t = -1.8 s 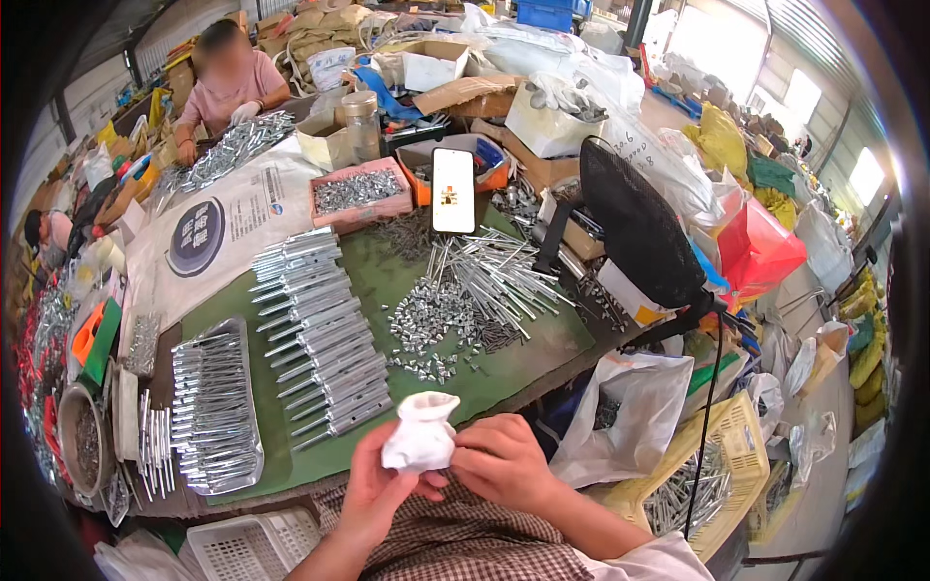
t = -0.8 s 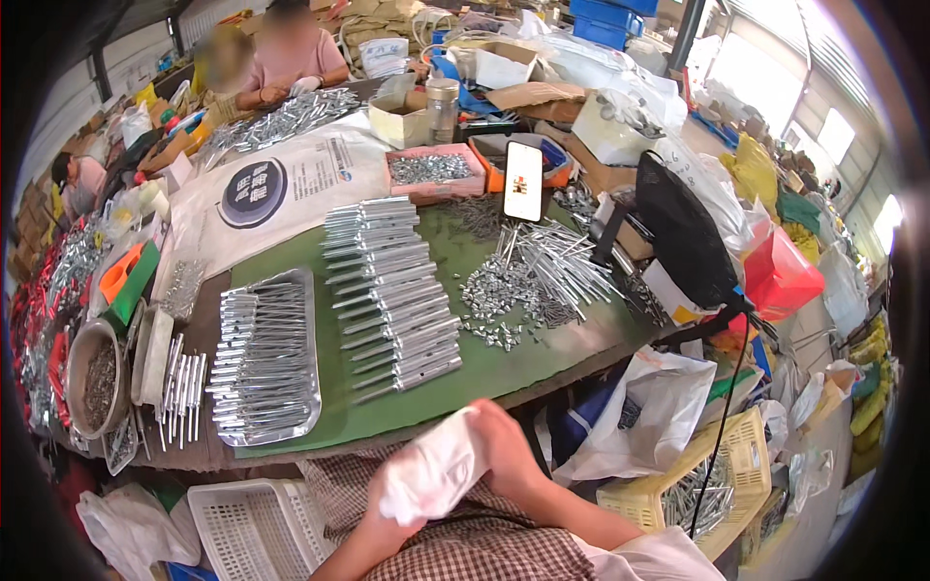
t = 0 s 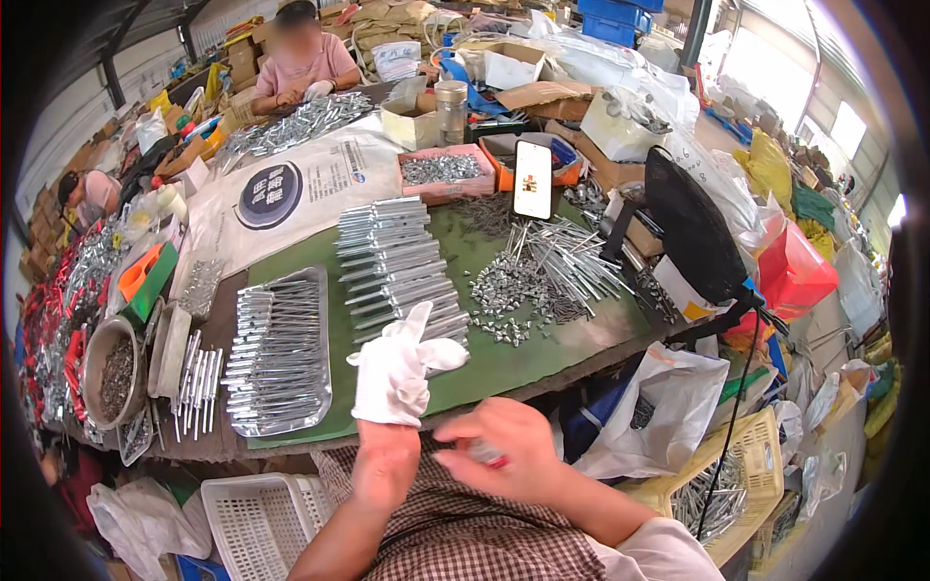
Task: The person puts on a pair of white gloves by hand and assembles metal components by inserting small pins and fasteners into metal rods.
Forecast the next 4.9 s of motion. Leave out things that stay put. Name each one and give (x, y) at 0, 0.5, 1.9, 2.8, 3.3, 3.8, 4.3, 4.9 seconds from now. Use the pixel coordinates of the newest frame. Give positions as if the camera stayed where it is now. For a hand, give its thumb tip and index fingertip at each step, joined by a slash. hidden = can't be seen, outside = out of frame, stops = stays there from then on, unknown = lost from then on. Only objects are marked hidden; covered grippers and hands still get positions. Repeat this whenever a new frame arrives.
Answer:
white glove: (398, 370) (397, 372) (387, 351) (339, 370) hidden hidden hidden hidden
white glove with red mark: (485, 453) (469, 443) hidden hidden (493, 388) (485, 379) (497, 383) (467, 405)
left hand: (405, 456)/(377, 352) (406, 419)/(420, 383) (411, 314)/(367, 262) (367, 334)/(305, 281) (460, 382)/(463, 341) (468, 389)/(452, 386) (493, 414)/(491, 399) (426, 420)/(428, 416)
right hand: (449, 450)/(443, 433) (449, 437)/(447, 423) (395, 450)/(405, 442) (391, 457)/(389, 438) (489, 372)/(481, 358) (506, 398)/(521, 351) (513, 411)/(511, 378) (525, 365)/(525, 339)

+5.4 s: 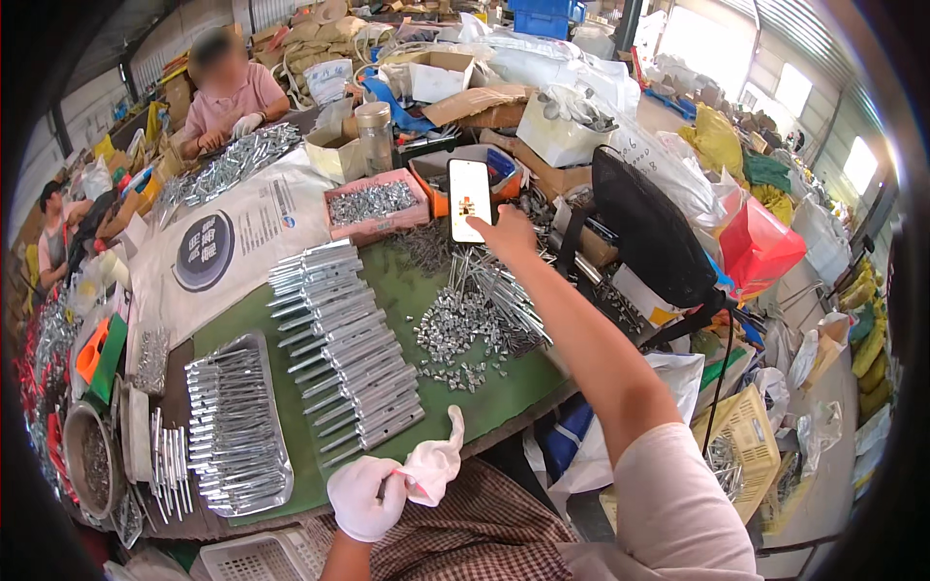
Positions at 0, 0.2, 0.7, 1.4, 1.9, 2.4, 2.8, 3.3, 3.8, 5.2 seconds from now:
black smartphone: (469, 200) (464, 198) (449, 174) (436, 173) (429, 177) stops
white glove with red mark: (433, 463) (432, 466) (437, 469) (443, 464) (452, 431) (545, 344) (489, 395) (499, 410) (506, 435) hidden
left hand: (395, 472)/(395, 473) (398, 474)/(396, 473) (398, 476)/(398, 475) (409, 473)/(406, 469) (441, 466)/(434, 451) (512, 512)/(510, 508) (486, 461)/(481, 463) (526, 504)/(526, 505) (491, 474)/(480, 471) (448, 550)/(445, 538)
right hand: (460, 223)/(493, 217) (439, 227)/(485, 216) (443, 210)/(477, 173) (427, 191)/(455, 164) (437, 510)/(423, 492) (559, 376)/(538, 328) (481, 418)/(470, 362) (439, 401)/(435, 352) (458, 435)/(463, 346) (499, 498)/(506, 484)

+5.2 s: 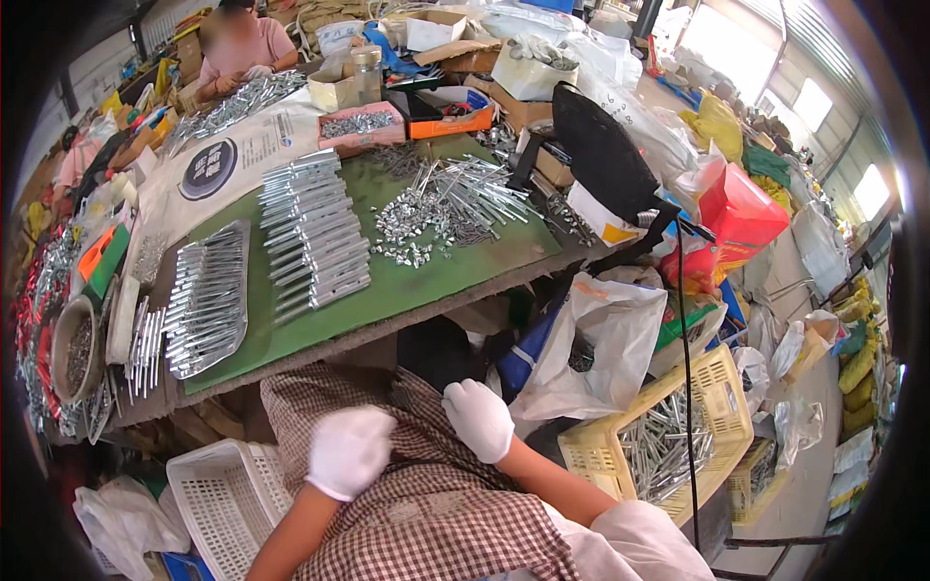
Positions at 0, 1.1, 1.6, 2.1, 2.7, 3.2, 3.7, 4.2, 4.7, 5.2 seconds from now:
left hand: (381, 444)/(379, 430) (283, 477)/(285, 477) (292, 413)/(289, 404) (331, 340)/(328, 318) (363, 319)/(366, 286) (380, 239)/(396, 216) (387, 214)/(384, 194) (388, 211)/(385, 197) (383, 209)/(380, 206) (385, 207)/(382, 199)
right hand: (443, 404)/(450, 390) (474, 384)/(465, 392) (549, 232)/(528, 250) (416, 172)/(421, 166) (414, 157)/(416, 152) (423, 163)/(419, 157) (397, 193)/(385, 183) (399, 204)/(378, 192) (401, 208)/(379, 189) (398, 199)/(384, 187)

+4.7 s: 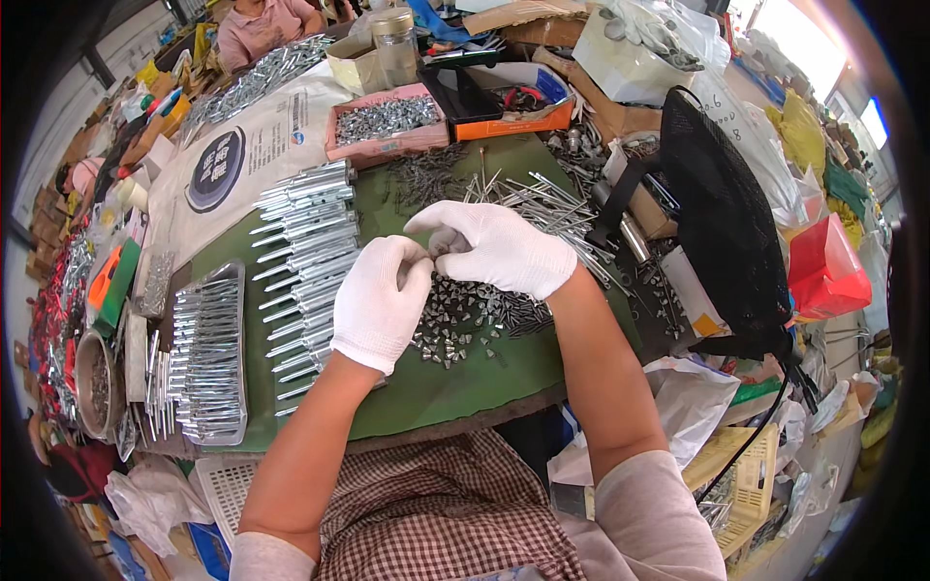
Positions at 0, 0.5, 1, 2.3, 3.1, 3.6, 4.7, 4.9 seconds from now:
left hand: (420, 265)/(416, 260) (422, 265)/(418, 254) (428, 293)/(416, 282) (408, 333)/(412, 324) (444, 365)/(447, 357) (306, 423)/(307, 407) (321, 426)/(318, 405) (316, 422)/(313, 402)
right hand: (444, 268)/(416, 232) (441, 257)/(423, 230) (426, 240)/(411, 228) (465, 306)/(468, 294) (480, 267)/(473, 263) (435, 189)/(431, 176) (364, 104)/(378, 100) (391, 217)/(403, 213)

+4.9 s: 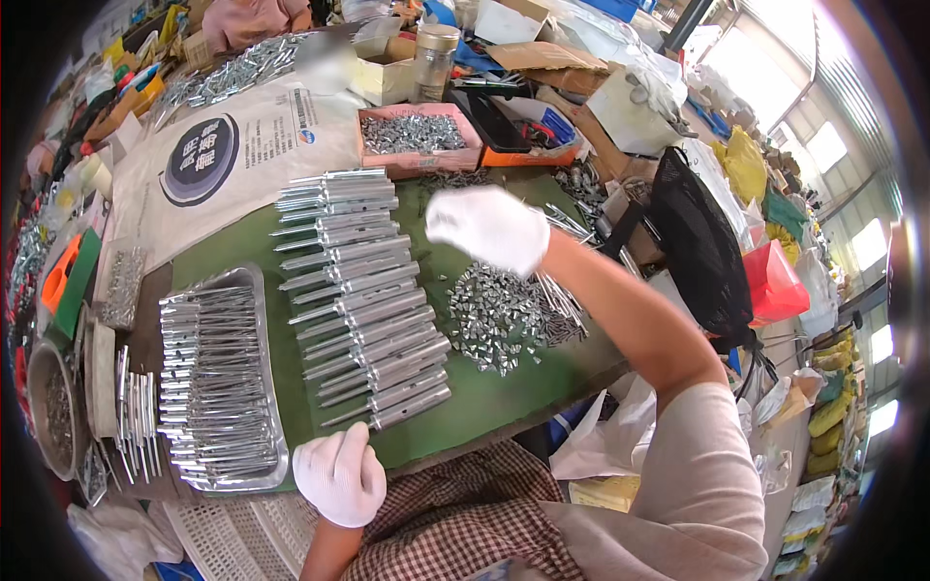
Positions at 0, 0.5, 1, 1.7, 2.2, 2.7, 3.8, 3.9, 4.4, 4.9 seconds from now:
left hand: (354, 448)/(360, 426) (351, 440)/(355, 419) (346, 443)/(355, 423) (341, 442)/(348, 421) (342, 436)/(351, 417) (441, 320)/(445, 288) (497, 277)/(490, 269) (491, 283)/(483, 277) (499, 287)/(498, 279) (487, 305)/(484, 304)
right hand: (433, 231)/(438, 229) (486, 241)/(485, 237) (465, 207)/(450, 200) (408, 219)/(401, 218) (398, 234)/(402, 220) (497, 296)/(497, 283) (515, 276)/(511, 272) (513, 281)/(513, 273) (526, 291)/(520, 283) (516, 305)/(514, 298)

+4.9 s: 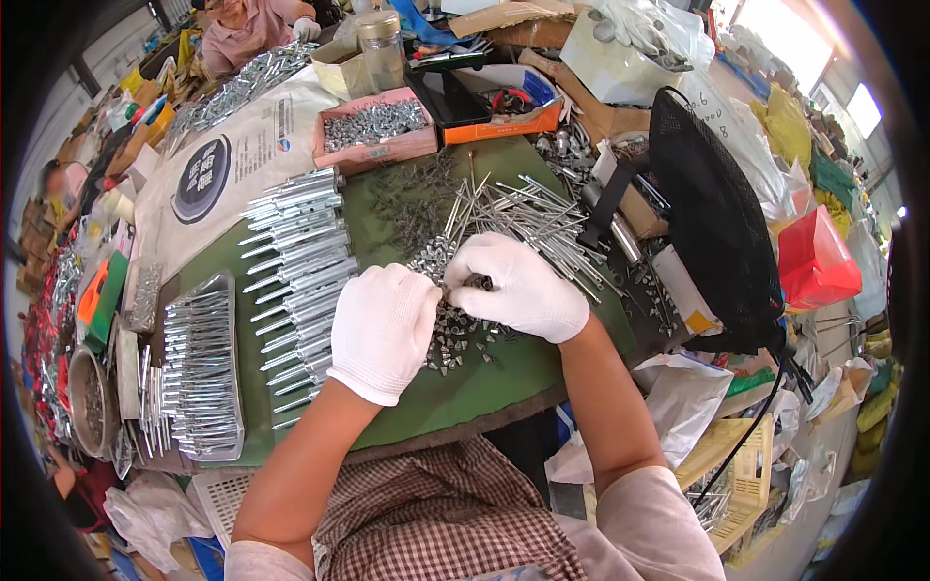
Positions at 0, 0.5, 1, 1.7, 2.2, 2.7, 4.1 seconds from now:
left hand: (429, 297)/(425, 296) (390, 336)/(392, 324) (353, 405)/(356, 393) (372, 386)/(373, 379) (417, 240)/(411, 227) (431, 251)/(426, 249) (442, 341)/(435, 335)
right hand: (462, 296)/(461, 288) (452, 233)/(445, 231) (387, 237)/(385, 227) (433, 218)/(438, 209) (435, 220)/(431, 219) (447, 245)/(447, 240) (468, 293)/(458, 279)

